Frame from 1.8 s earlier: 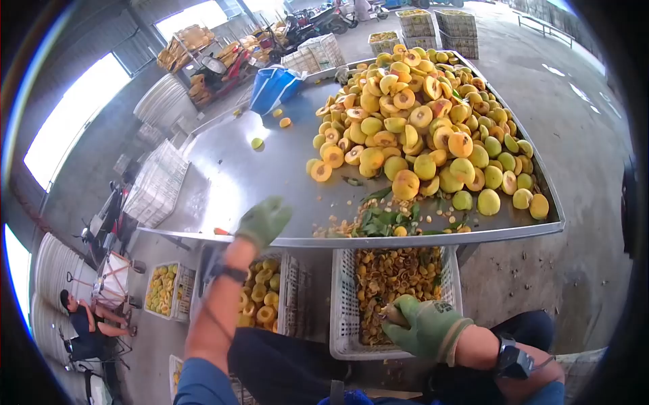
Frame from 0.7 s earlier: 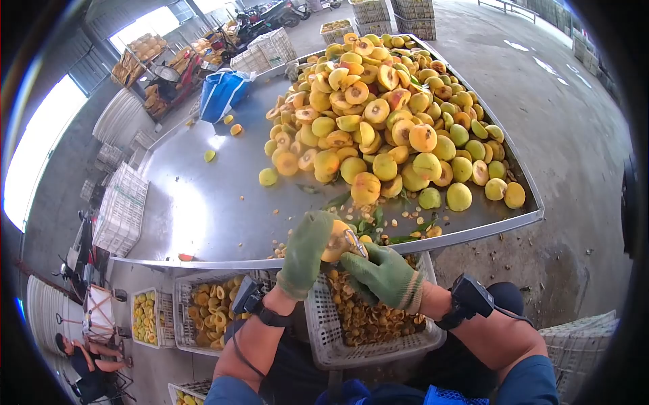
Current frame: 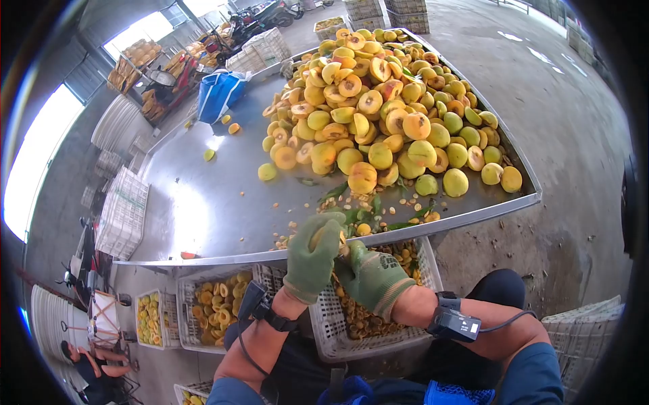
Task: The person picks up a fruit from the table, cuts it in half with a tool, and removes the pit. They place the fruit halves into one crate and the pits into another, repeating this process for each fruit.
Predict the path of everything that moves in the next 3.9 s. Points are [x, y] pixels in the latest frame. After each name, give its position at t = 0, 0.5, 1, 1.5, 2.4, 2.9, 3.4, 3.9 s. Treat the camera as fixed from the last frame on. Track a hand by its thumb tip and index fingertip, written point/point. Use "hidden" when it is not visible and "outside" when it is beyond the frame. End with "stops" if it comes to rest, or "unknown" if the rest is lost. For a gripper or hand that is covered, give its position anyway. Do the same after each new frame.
metal pitting tool: [344, 248] [345, 258] [347, 268] [353, 273] [362, 377] [361, 333] [335, 224] [346, 224]
yellow peach half: [327, 238] [337, 246] [341, 249] [350, 253] [220, 300] hidden hidden hidden
greenish-yellow peach half: [267, 172] [267, 172] [267, 172] [267, 172] [267, 172] [269, 170] [310, 218] [338, 221]
left hand: [332, 225]/[339, 219] [338, 233]/[343, 223] [344, 239]/[352, 231] [334, 245]/[346, 225] [228, 303]/[218, 305] [278, 169]/[267, 161] [294, 195]/[320, 203] [343, 221]/[343, 204]
right hand: [341, 266]/[346, 257] [343, 276]/[346, 265] [336, 288]/[337, 283] [353, 287]/[354, 316] [363, 398]/[380, 387] [368, 354]/[354, 324] [337, 233]/[348, 232] [345, 235]/[357, 228]

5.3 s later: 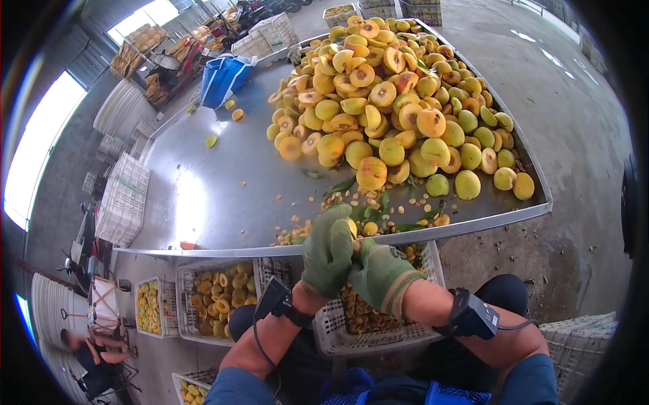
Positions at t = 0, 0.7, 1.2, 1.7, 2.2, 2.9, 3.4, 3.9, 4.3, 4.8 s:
greenish-yellow peach half: [347, 230] [348, 234] [360, 237] [369, 252] [378, 262] [368, 268] [368, 273] [385, 293] [396, 322] [374, 334]
left hand: [345, 231]/[348, 216] [339, 224]/[346, 214] [339, 225]/[347, 214] [348, 240]/[354, 226] [365, 246]/[368, 234] [354, 246]/[361, 241] [344, 245]/[359, 240] [364, 266]/[373, 257] [370, 290]/[379, 277] [367, 303]/[378, 287]
right hand: [350, 267]/[355, 253] [350, 265]/[354, 258] [350, 271]/[351, 263] [352, 280]/[349, 275] [361, 283]/[361, 276] [353, 287]/[353, 279] [352, 289]/[350, 281] [357, 314]/[355, 316] [374, 336]/[381, 339] [358, 343]/[361, 341]

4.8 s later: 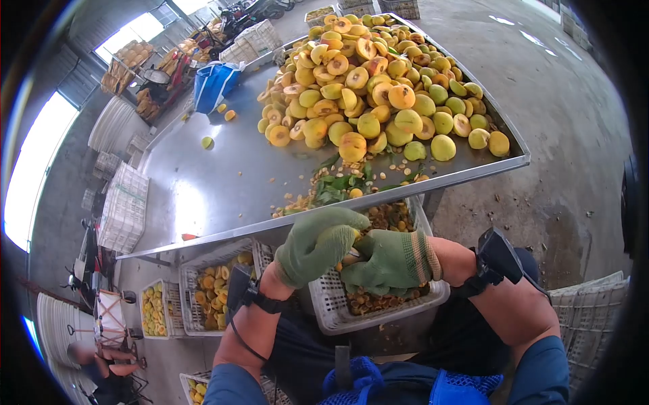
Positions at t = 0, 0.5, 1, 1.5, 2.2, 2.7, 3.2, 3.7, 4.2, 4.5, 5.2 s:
metal pitting tool: [351, 257] [350, 259] [339, 258] [328, 286] [331, 279] [335, 243] [324, 180] [337, 204] [337, 211] [337, 214] [337, 224]
greenish-yellow peach half: [349, 239] [349, 236] [286, 237] [199, 288] hidden hidden hidden hidden hidden hidden hidden
yellow peach half: [279, 136] [279, 136] [279, 136] [279, 136] [279, 136] [278, 136] [293, 163] [319, 196] [330, 206] [338, 207] [331, 206]
left hand: [347, 233]/[358, 222] [341, 237]/[349, 211] [252, 221]/[293, 206] [200, 279]/[200, 272] [205, 233]/[208, 226] [280, 135]/[271, 132] [282, 159]/[290, 155] [295, 176]/[326, 171] [324, 192]/[331, 187] [329, 193]/[337, 189] [331, 206]/[328, 188]
right hand: [345, 277]/[349, 279] [346, 283]/[344, 295] [340, 271]/[338, 309] [324, 303]/[337, 323] [332, 298]/[337, 294] [328, 255]/[340, 258] [313, 190]/[322, 198] [331, 219]/[335, 218] [335, 232]/[344, 227] [345, 232]/[351, 225] [330, 241]/[337, 253]

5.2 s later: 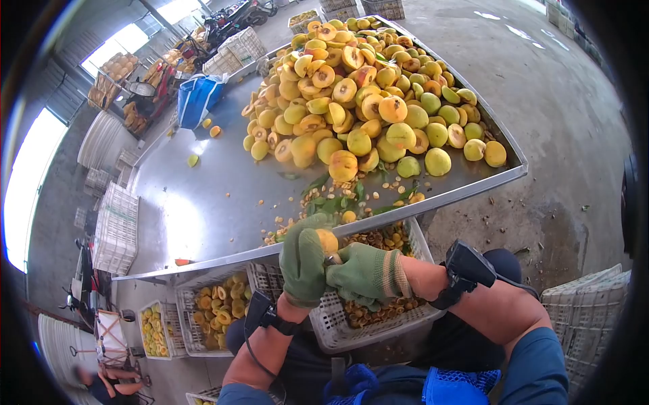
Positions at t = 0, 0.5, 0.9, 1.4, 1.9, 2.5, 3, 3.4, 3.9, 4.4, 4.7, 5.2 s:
metal pitting tool: [332, 259] [330, 263] [340, 274] [349, 298] [361, 285] [342, 319] [351, 295] [400, 181] [366, 174] [362, 174] [348, 185] [338, 214]
yellow peach half: [324, 243] [328, 250] [336, 256] [331, 276] [305, 270] [224, 304] hidden hidden hidden hidden hidden hidden
orange-yellow peach half: [340, 166] [340, 166] [340, 166] [340, 166] [340, 166] [340, 166] [340, 166] [340, 176] [345, 207] [279, 197] [296, 206] [299, 215]
orange-yellow peach half with ragged flesh: [348, 167] [348, 167] [348, 167] [348, 167] [348, 167] [348, 167] [348, 167] [350, 174] [354, 188] [363, 187] [385, 184] [385, 184]
left hand: [324, 243]/[320, 223] [313, 247]/[322, 226] [322, 249]/[338, 236] [330, 279]/[344, 252] [267, 255]/[314, 239] [215, 296]/[223, 288] [287, 208]/[276, 195] [355, 185]/[335, 157] [359, 214]/[338, 171] [263, 207]/[264, 168] [290, 225]/[280, 176] [308, 232]/[298, 192]
right hand: [326, 278]/[333, 288] [337, 289]/[343, 305] [341, 302]/[352, 309] [348, 330]/[359, 337] [365, 290]/[381, 333] [340, 319]/[360, 335] [356, 309]/[360, 296] [382, 194]/[388, 201] [343, 191]/[347, 197] [350, 187]/[360, 191] [337, 189]/[344, 201] [336, 231]/[343, 225]

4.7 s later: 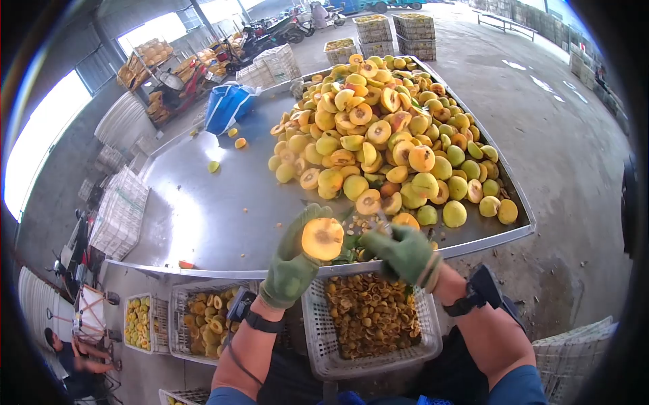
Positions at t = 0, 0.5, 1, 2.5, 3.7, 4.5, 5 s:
metal pitting tool: [377, 229] [365, 254] [362, 270] [356, 278] [357, 295] [361, 299] [364, 302]
orange-yellow peach half: [322, 239] [323, 249] [344, 265] [341, 271] [351, 285] [353, 290] [351, 293]
left hand: [321, 259]/[316, 209] [332, 266]/[331, 227] [334, 257]/[353, 244] [351, 264]/[352, 252] [353, 269]/[361, 263] [367, 288]/[371, 273] [364, 295]/[368, 275]
right hand: [368, 232]/[370, 243] [361, 270]/[368, 265] [365, 280]/[373, 268] [354, 296]/[357, 290] [352, 314]/[346, 313] [357, 321]/[352, 322] [358, 322]/[360, 326]

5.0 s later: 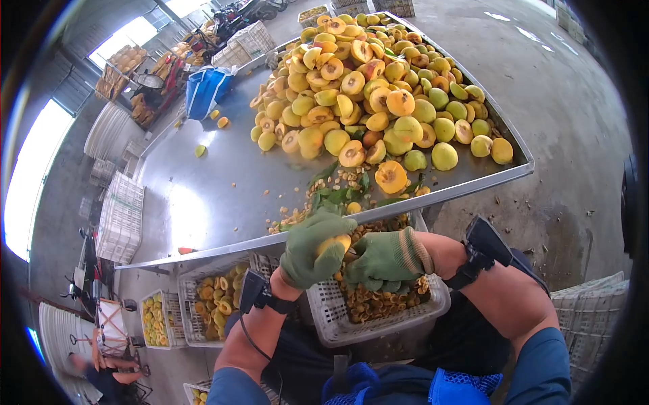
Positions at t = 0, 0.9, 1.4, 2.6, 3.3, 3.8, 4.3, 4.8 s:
metal pitting tool: [350, 255] [346, 256] [345, 254] [361, 254] [361, 242] [344, 228] [349, 217] [353, 224]
orange-yellow peach half: [335, 246] [329, 245] [330, 244] [349, 243] [348, 231] [330, 213] [336, 206] [342, 216]
left hand: [345, 246]/[349, 223] [295, 221]/[339, 221] [296, 224]/[340, 219] [365, 250]/[358, 217] [355, 226]/[359, 208] [306, 186]/[341, 196] [316, 191]/[336, 182] [327, 205]/[348, 197]
right hand: [345, 277]/[350, 282] [342, 288]/[344, 290] [339, 282]/[339, 280] [355, 280]/[358, 284] [360, 270]/[363, 275] [334, 253]/[337, 261] [342, 243]/[342, 245] [352, 249]/[356, 257]

